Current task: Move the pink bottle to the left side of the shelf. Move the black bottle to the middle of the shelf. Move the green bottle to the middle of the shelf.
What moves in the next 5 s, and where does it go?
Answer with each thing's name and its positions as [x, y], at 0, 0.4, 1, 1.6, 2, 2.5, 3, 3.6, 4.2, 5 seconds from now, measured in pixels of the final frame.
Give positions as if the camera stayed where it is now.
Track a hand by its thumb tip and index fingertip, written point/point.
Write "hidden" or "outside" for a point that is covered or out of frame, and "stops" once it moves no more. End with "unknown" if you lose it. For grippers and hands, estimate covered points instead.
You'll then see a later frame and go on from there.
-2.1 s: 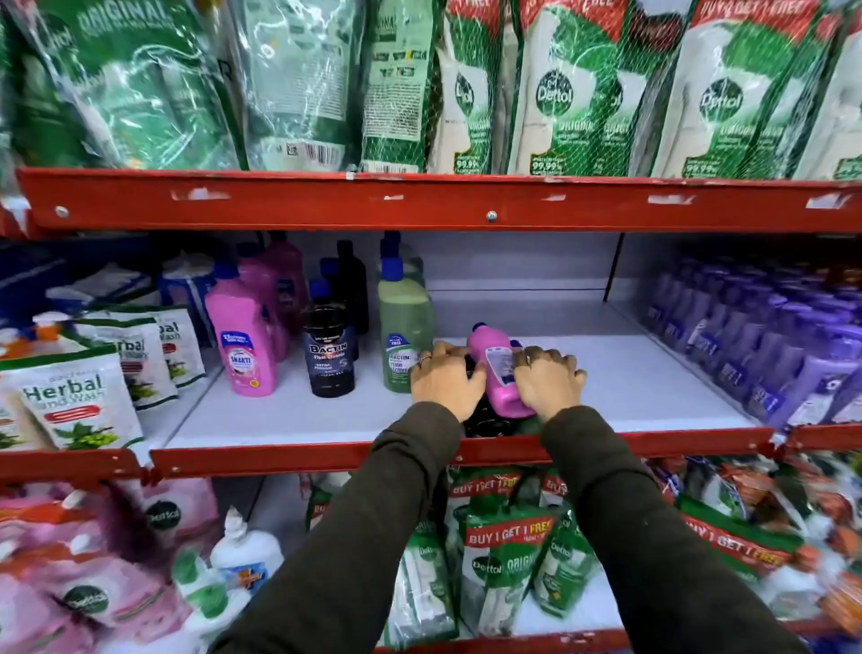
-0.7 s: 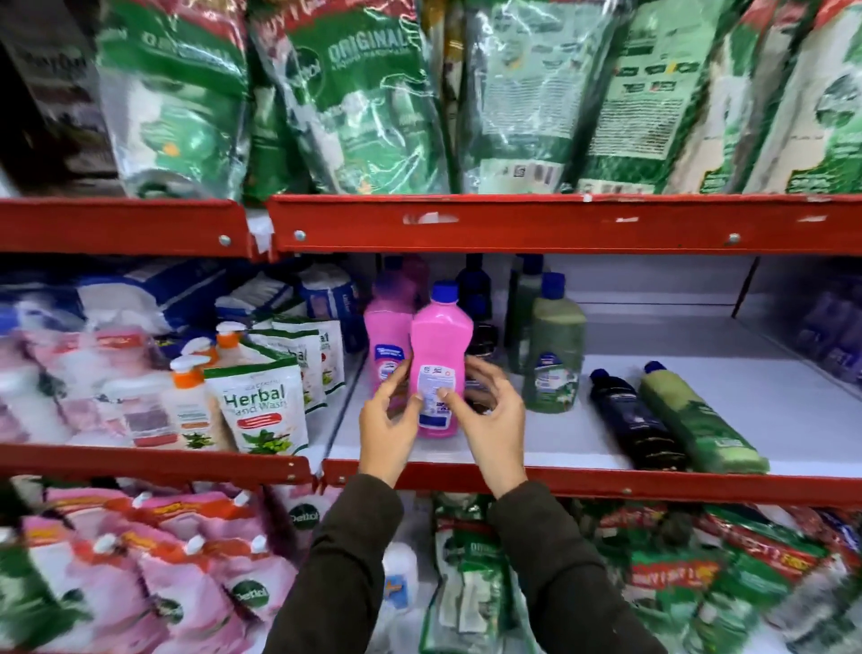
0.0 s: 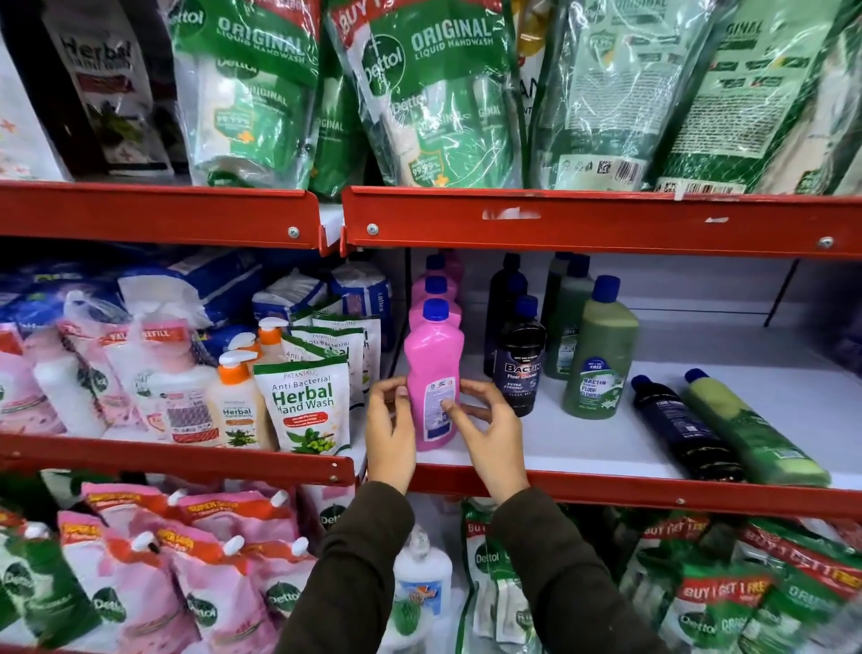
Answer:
black bottle with blue cap: [684, 432] [684, 432] [684, 432] [684, 432] [679, 426] [690, 398] [539, 384] [528, 395] stops
green bottle with blue cap: [752, 432] [752, 432] [752, 432] [752, 432] [752, 432] [752, 432] [752, 432] [752, 432] [752, 432] [734, 427]
left hand: [402, 390]/[409, 384] [436, 399]/[426, 377] [406, 392]/[397, 377] [648, 404]/[631, 390] [686, 422]/[665, 431] [679, 415]/[656, 385] [519, 408]/[509, 375] [504, 403]/[506, 385] [493, 408]/[500, 389] [694, 417]/[649, 403]
right hand: [446, 402]/[457, 383] [433, 429]/[451, 394] [465, 403]/[483, 366] [705, 432]/[701, 430] [709, 434]/[703, 431] [702, 421]/[709, 393] [546, 414]/[561, 379] [538, 430]/[541, 390] [554, 420]/[542, 391] [778, 421]/[777, 400]

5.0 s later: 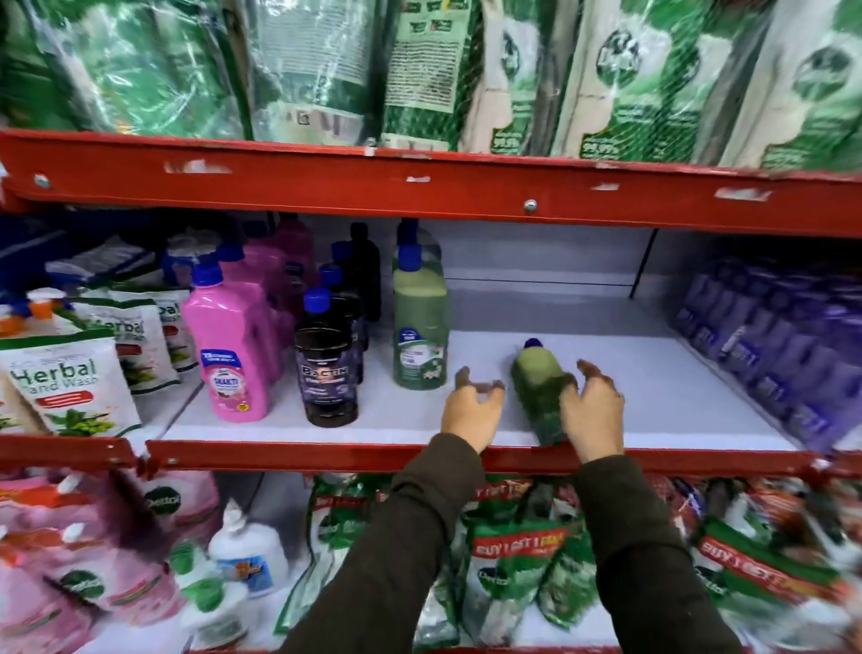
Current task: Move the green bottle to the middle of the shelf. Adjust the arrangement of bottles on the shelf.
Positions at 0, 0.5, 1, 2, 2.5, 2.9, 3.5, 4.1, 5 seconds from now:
black bottle with blue cap: [325, 361] [325, 361] [325, 361] [325, 361] [325, 361] [325, 361] [325, 361] [322, 377] [310, 379]
green bottle with blue cap: [544, 392] [542, 366] [424, 355] [422, 356] [427, 350] [428, 369] stops
left hand: [498, 384]/[470, 372] [527, 403]/[514, 367] [394, 396]/[387, 358] [397, 375]/[393, 346] [383, 368]/[399, 351] [359, 382]/[395, 381] [271, 390]/[285, 361] [244, 390]/[284, 368] [147, 363]/[195, 340]
right hand: [571, 386]/[580, 366] [553, 389]/[581, 357] [425, 395]/[446, 345] [427, 407]/[435, 368] [462, 391]/[456, 357] [474, 414]/[459, 378] [344, 443]/[329, 394] [351, 406]/[345, 377] [236, 389]/[248, 347]

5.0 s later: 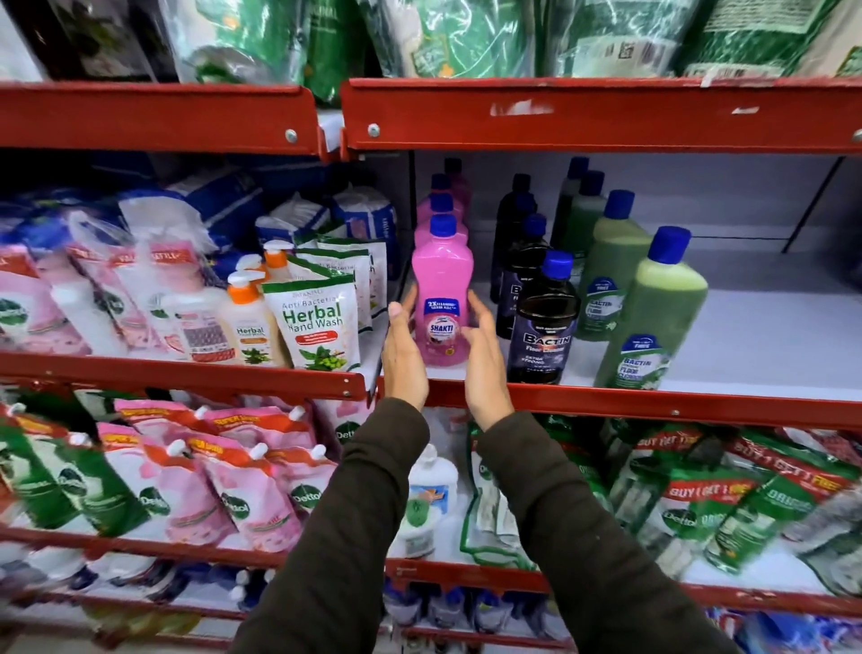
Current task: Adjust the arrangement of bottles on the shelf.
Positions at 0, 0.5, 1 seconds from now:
pink bottle with blue cap: [442, 294] [436, 309] [433, 310]
left hand: [393, 306]/[416, 287] [376, 325]/[404, 305] [508, 344]/[502, 315]
right hand: [464, 332]/[465, 294] [476, 356]/[464, 315] [570, 361]/[584, 322]

